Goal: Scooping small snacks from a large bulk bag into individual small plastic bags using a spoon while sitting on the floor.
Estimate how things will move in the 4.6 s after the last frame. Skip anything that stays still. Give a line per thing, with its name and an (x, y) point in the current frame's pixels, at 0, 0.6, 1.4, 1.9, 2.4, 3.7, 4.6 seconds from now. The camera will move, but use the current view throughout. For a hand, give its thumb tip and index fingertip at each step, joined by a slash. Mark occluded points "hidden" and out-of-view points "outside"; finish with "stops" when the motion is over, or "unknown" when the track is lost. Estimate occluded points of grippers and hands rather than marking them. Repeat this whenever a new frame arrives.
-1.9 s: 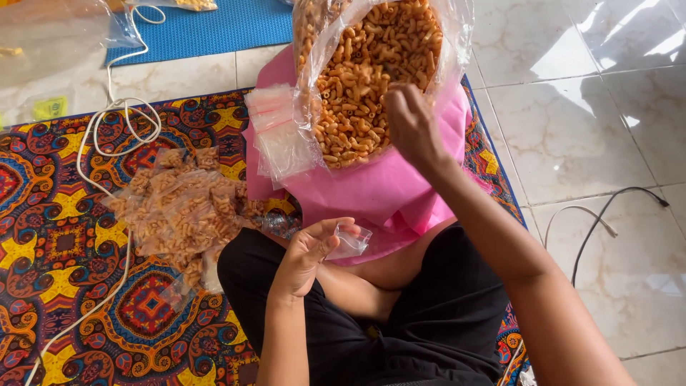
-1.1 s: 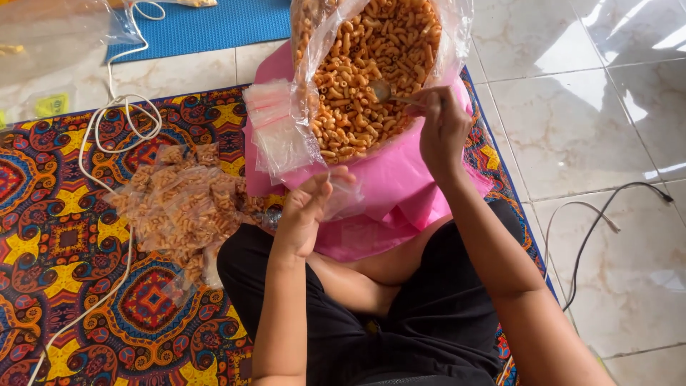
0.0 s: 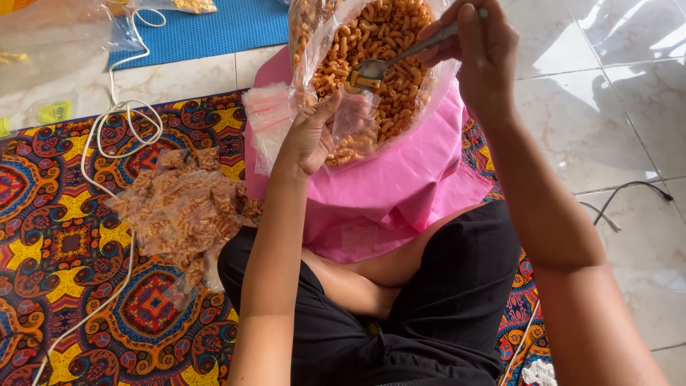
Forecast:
metal spoon: (407, 51) (386, 62) (420, 64) (403, 98) (423, 77) (391, 32) (389, 45)
small clear zip bag: (354, 118) (359, 124) (333, 106) (319, 104) (333, 110) (356, 100) (356, 103)
left hand: (335, 96)/(350, 100) (346, 105)/(356, 104) (312, 91)/(320, 74) (295, 95)/(308, 77) (314, 94)/(326, 79) (337, 77)/(347, 74) (339, 76)/(353, 71)
right hand: (468, 12)/(452, 19) (420, 11)/(410, 10) (464, 18)/(453, 25) (440, 79)/(432, 84) (485, 48)/(471, 53) outside (437, 5)/(422, 13)

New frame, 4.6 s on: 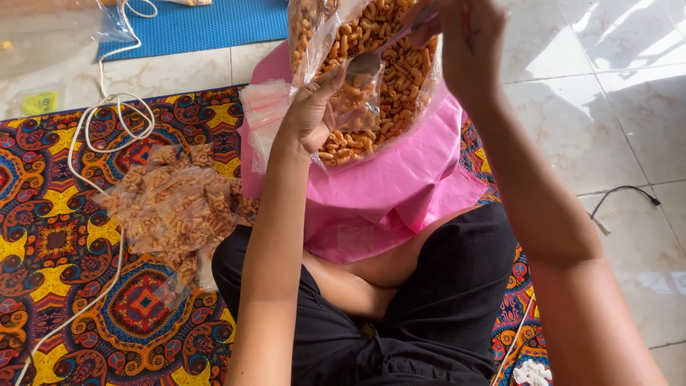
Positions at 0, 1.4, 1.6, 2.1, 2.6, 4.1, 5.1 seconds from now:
metal spoon: (391, 43) (401, 50) (403, 54) (413, 83) (397, 93) (390, 49) (404, 102)
small clear zip bag: (356, 101) (364, 113) (363, 110) (325, 90) (320, 90) (350, 108) (322, 101)
left hand: (339, 73)/(354, 69) (352, 87)/(362, 85) (350, 84)/(367, 75) (300, 69)/(316, 54) (294, 71)/(309, 53) (331, 89)/(344, 85) (297, 80)/(315, 62)
right hand: (440, 3)/(426, 11) (453, 6)/(432, 14) outside/(444, 4) (456, 40)/(438, 55) (439, 71)/(428, 78) (448, 7)/(430, 11) (441, 77)/(434, 85)

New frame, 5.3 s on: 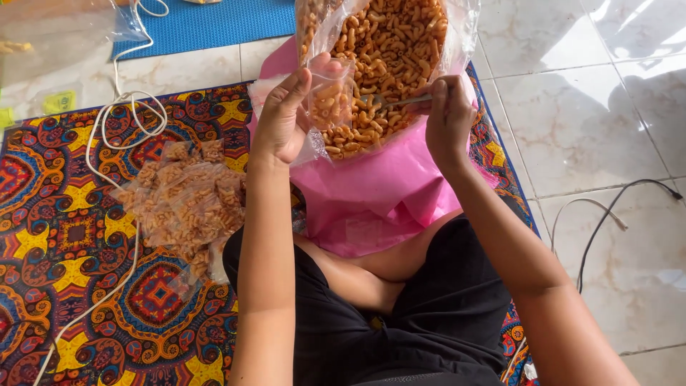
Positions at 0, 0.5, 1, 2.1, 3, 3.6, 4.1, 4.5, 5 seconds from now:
metal spoon: (405, 102) (437, 51) (396, 24) (394, 39) (400, 47) (421, 34) (393, 94) (395, 89) (433, 38)
small clear zip bag: (330, 96) (349, 103) (358, 104) (356, 102) (357, 111) (335, 101) (324, 96) (322, 96) (354, 110)
left hand: (304, 76)/(324, 60) (330, 81)/(345, 81) (339, 73)/(358, 83) (338, 78)/(357, 74) (338, 89)/(352, 80) (315, 77)/(332, 67) (297, 73)/(317, 55) (296, 77)/(312, 59) (334, 84)/(344, 82)
right hand: (438, 85)/(433, 89) (510, 27)/(495, 32) outside outside/(424, 6) outside outside (429, 79)/(423, 82) (443, 72)/(434, 78) (521, 1)/(502, 1)

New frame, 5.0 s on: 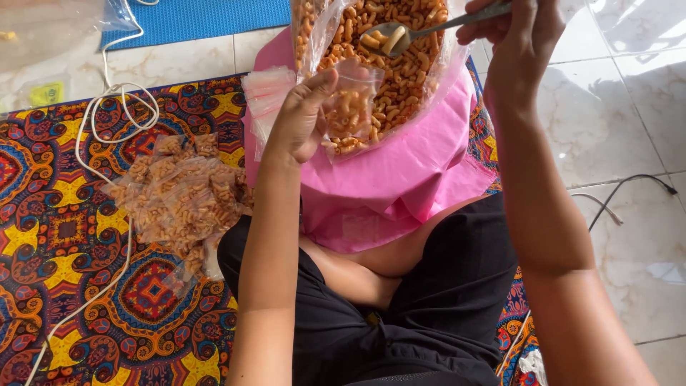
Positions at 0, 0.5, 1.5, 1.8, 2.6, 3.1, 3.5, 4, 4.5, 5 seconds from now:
metal spoon: (431, 29) (395, 48) (395, 51) (399, 48) (405, 85) (404, 79) (416, 43) (394, 51) (397, 54) (396, 86)
small clear zip bag: (352, 103) (360, 110) (354, 109) (351, 107) (322, 93) (321, 94) (343, 105) (342, 106) (340, 109) (318, 101)
left hand: (331, 76)/(341, 74) (340, 82)/(352, 84) (333, 83)/(350, 73) (332, 84)/(347, 73) (296, 72)/(313, 51) (296, 74)/(313, 51) (321, 81)/(338, 77) (319, 81)/(335, 81) (320, 83)/(338, 67) (289, 76)/(312, 58)
right hand: outside outside/(437, 2) outside/(454, 2) (463, 4)/(452, 5) (441, 60)/(435, 67) (469, 58)/(456, 64) (507, 21)/(482, 29) (464, 40)/(450, 40) (472, 33)/(459, 31) (424, 71)/(420, 75)

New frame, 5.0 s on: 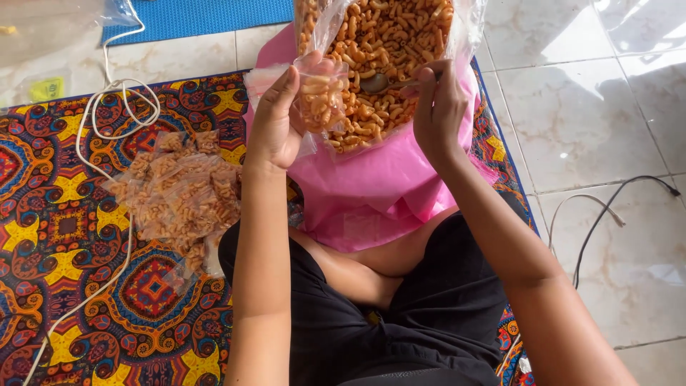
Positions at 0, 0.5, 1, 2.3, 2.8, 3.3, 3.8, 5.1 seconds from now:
metal spoon: (399, 85) (410, 74) (421, 59) (416, 64) (420, 65) (403, 74) (434, 53) (419, 148)
small clear zip bag: (320, 99) (323, 106) (345, 113) (341, 118) (339, 120) (336, 122) (342, 124) (361, 156)
left hand: (292, 73)/(315, 55) (297, 79)/(320, 66) (325, 88)/(337, 90) (319, 92)/(335, 92) (325, 93)/(340, 91) (324, 89)/(342, 85) (335, 107)/(343, 98) (380, 152)/(377, 141)
right hand: (427, 70)/(423, 74) (467, 64)/(456, 69) (497, 29)/(479, 29) (499, 27)/(481, 36) (503, 15)/(483, 26) (473, 27)/(458, 34) (574, 23)/(532, 26) (387, 147)/(391, 146)

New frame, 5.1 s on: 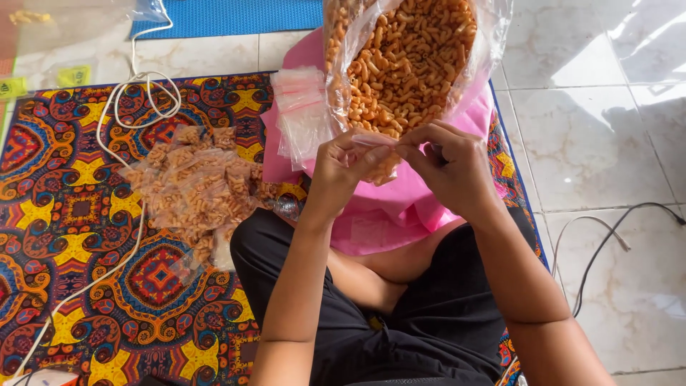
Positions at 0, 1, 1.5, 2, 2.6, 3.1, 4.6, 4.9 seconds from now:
metal spoon: (434, 152) (441, 185) (480, 216) (461, 213) (468, 244) (459, 239) (429, 221) (437, 223)
small clear zip bag: (376, 158) (371, 169) (215, 175) hidden hidden hidden hidden hidden
small clear zip bag: hidden hidden hidden hidden (299, 105) (298, 97) (370, 264) (372, 269)
left hand: (396, 154)/(393, 144) (357, 153)/(359, 149) (189, 173)/(186, 165) (250, 130)/(245, 116) (300, 101)/(288, 102) (282, 85)/(290, 68) (388, 231)/(387, 241) (382, 231)/(386, 240)
right hand: (403, 150)/(406, 149) (396, 154)/(397, 156) (458, 164)/(447, 163) (539, 173)/(509, 166) (501, 186)/(462, 196) (487, 177)/(448, 189) (387, 260)/(391, 249) (398, 262)/(399, 253)

